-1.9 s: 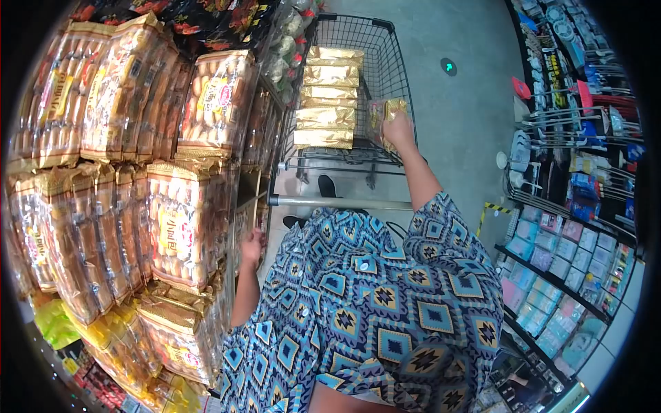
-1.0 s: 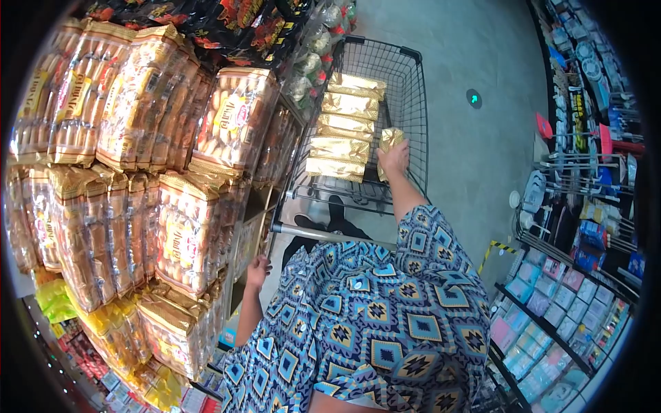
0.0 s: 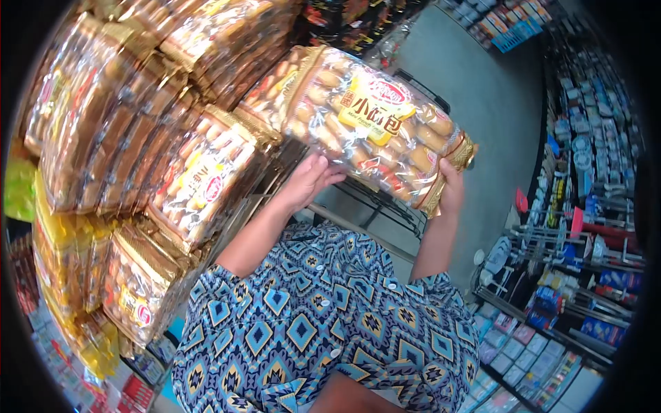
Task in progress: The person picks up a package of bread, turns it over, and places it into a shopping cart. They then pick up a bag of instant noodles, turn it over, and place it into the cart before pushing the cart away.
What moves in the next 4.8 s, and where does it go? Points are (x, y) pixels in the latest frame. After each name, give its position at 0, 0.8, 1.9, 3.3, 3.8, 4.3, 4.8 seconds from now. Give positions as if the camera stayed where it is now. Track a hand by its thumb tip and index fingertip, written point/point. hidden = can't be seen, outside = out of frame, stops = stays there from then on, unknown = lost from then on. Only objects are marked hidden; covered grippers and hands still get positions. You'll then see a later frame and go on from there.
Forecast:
gold-edged bag of mini bread rolls: (374, 126) (312, 140) (326, 109) (293, 79) stops
left hand: (323, 156)/(337, 147) (268, 149)/(285, 136) (282, 158)/(299, 153) (262, 165)/(273, 156) (282, 188)/(289, 187) (267, 218)/(269, 220) (271, 222)/(272, 224)
right hand: (442, 160)/(444, 142) (425, 178)/(408, 154) (362, 102)/(345, 100) (294, 110)/(310, 102) (399, 107)/(395, 105) (436, 149)/(435, 151) (422, 109)/(422, 108)

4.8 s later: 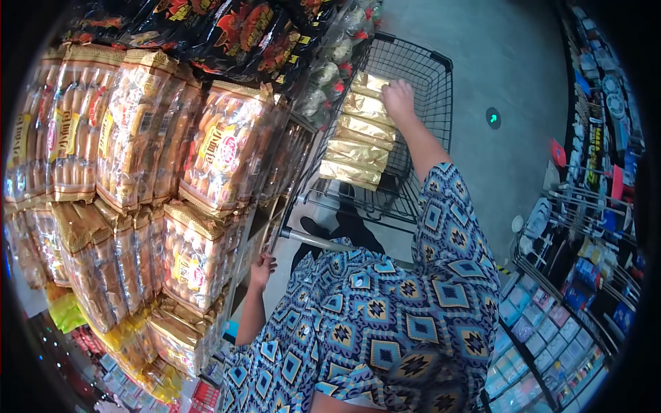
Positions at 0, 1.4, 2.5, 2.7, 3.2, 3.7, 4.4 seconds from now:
gold-edged bag of mini bread rolls: (373, 87) (348, 100) (238, 175) (254, 190) (249, 216) (222, 181) (182, 276)
left hand: (269, 256)/(272, 256) (258, 220)/(269, 207) (183, 263)/(207, 215) (207, 252)/(228, 216) (226, 261)/(232, 231) (218, 275)/(226, 260) (228, 294)/(229, 284)
right hand: (385, 94)/(386, 93) (370, 63)/(374, 69) (359, 280)/(350, 248) (342, 236)/(312, 193) (244, 253)/(224, 207) (268, 206)/(226, 194) (193, 265)/(194, 267)

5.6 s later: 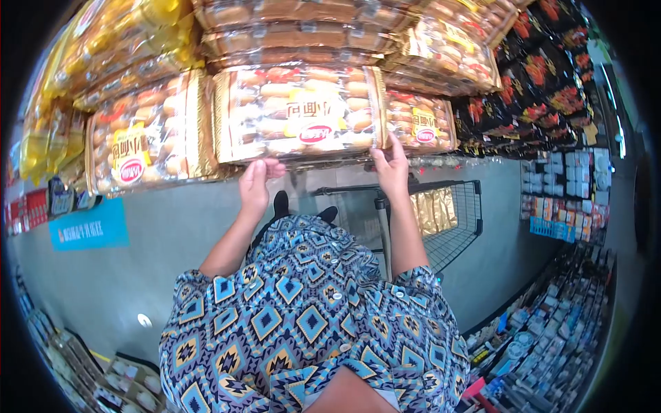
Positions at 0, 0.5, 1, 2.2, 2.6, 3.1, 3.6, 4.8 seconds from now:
gold-edged bag of mini bread rolls: (299, 112) (246, 112) stops
gold-edged bag of mini bread rolls: (449, 208) (449, 208) (449, 208) (453, 179) (489, 182) (517, 158) (460, 134) (447, 134)
left hand: (260, 162)/(275, 162) (254, 206)/(253, 209) (280, 194)/(278, 198) (300, 212)/(296, 214) (286, 212)/(283, 216) (426, 204)/(427, 202) (409, 131)/(434, 131) (334, 178)/(339, 177)
right hand: (372, 150)/(385, 134) (417, 189)/(415, 189) (425, 215)/(424, 215) (455, 190)/(454, 191) (495, 191)/(493, 193) (568, 198)/(560, 190) (502, 233)/(506, 206) (478, 162)/(475, 156)

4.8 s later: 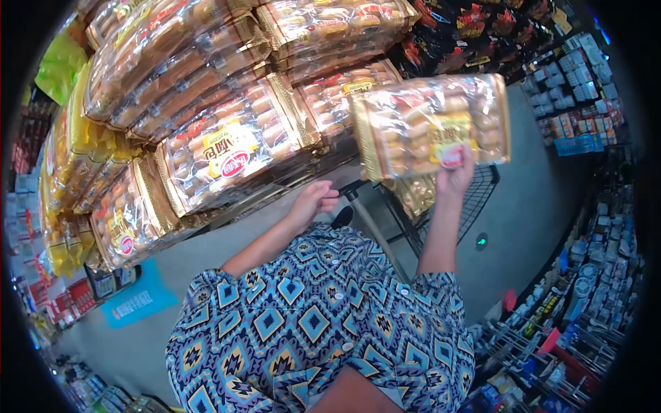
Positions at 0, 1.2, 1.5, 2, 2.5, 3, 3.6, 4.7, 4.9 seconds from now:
gold-edged bag of mini bread rolls: (432, 126) (360, 93) (360, 98) (357, 94) (357, 93) (359, 95) (354, 90) stops
gold-edged bag of mini bread rolls: (426, 188) (426, 188) (426, 188) (426, 188) (426, 188) (426, 188) (433, 177) (438, 175) (448, 172)
left hand: (324, 187)/(331, 184) (297, 170)/(301, 163) (297, 172)/(301, 164) (335, 164)/(339, 156) (345, 151)/(342, 138) (345, 156)/(347, 149) (282, 212)/(282, 216) (285, 223)/(284, 224) (287, 217)/(288, 219)
right hand: (466, 151)/(462, 145) (387, 106)/(381, 111) (367, 137)/(406, 122) (351, 141)/(394, 113) (386, 118)/(422, 98) (380, 128)/(419, 110) (450, 200)/(452, 201) (444, 182)/(453, 169) (459, 181)/(466, 176)

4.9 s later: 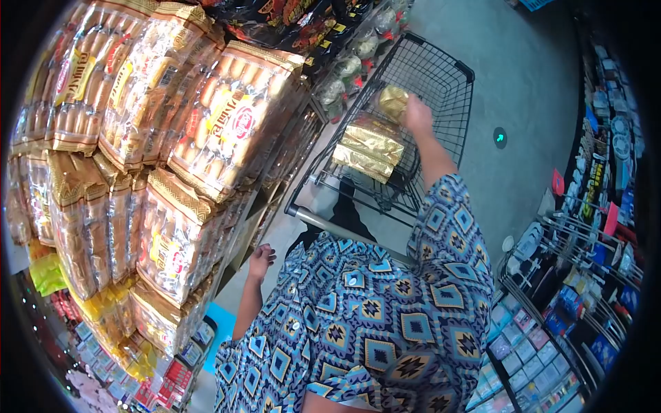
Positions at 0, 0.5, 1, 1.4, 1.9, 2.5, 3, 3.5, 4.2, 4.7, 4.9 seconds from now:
gold-edged bag of mini bread rolls: (393, 105) (478, 102) (375, 115) (242, 188) (308, 219) (351, 110) (221, 131) (224, 117) (211, 135) stops
left hand: (267, 247)/(270, 247) (270, 213)/(275, 215) (303, 223)/(305, 188) (223, 242)/(234, 192) (309, 244)/(309, 202) (252, 210)/(261, 191) (235, 218)/(238, 196) (234, 206)/(239, 184) (260, 211)/(268, 203) (250, 215)/(252, 201) (248, 200)/(240, 180)
right hand: (406, 111)/(411, 101) (516, 157)/(517, 142) (450, 182)/(434, 148) (391, 226)/(355, 162) (334, 235)/(324, 165) (428, 141)/(405, 94) (257, 105)/(250, 99) (269, 93)/(288, 77) (252, 166)/(280, 109) (246, 163)/(269, 107) (247, 159)/(267, 106)

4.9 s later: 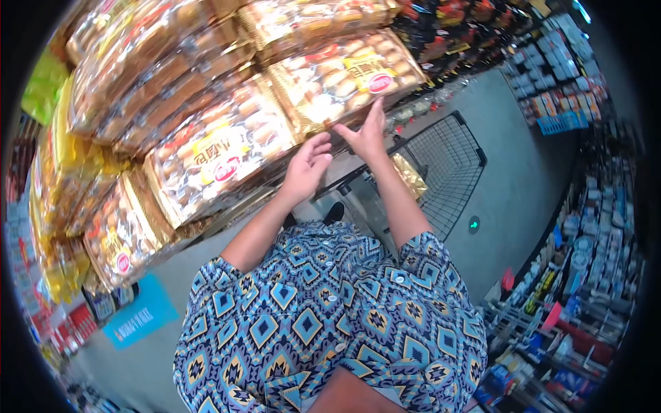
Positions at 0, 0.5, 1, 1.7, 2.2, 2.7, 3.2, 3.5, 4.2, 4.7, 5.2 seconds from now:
gold-edged bag of mini bread rolls: (411, 174) (411, 174) (411, 174) (405, 169) (423, 162) (482, 173) (431, 63) (259, 138) (320, 166) (337, 189) (316, 65)
left hand: (328, 157)/(327, 138) (325, 160)/(332, 152) (280, 216)/(280, 219) (282, 213)/(282, 213) (286, 214)/(287, 212) (306, 201)/(307, 199) (295, 123)/(350, 114) (273, 128)/(302, 105) (280, 182)/(309, 165) (286, 172)/(324, 155) (296, 219)/(267, 163)
right hand: (336, 127)/(381, 98) (373, 118)/(407, 100) (440, 202)/(437, 202) (397, 177)/(414, 161) (433, 173)/(443, 162) (499, 187)/(509, 172) (528, 216)/(550, 191) (379, 151)/(385, 162) (417, 127)/(413, 92) (351, 157)/(338, 101) (437, 73)/(388, 40)

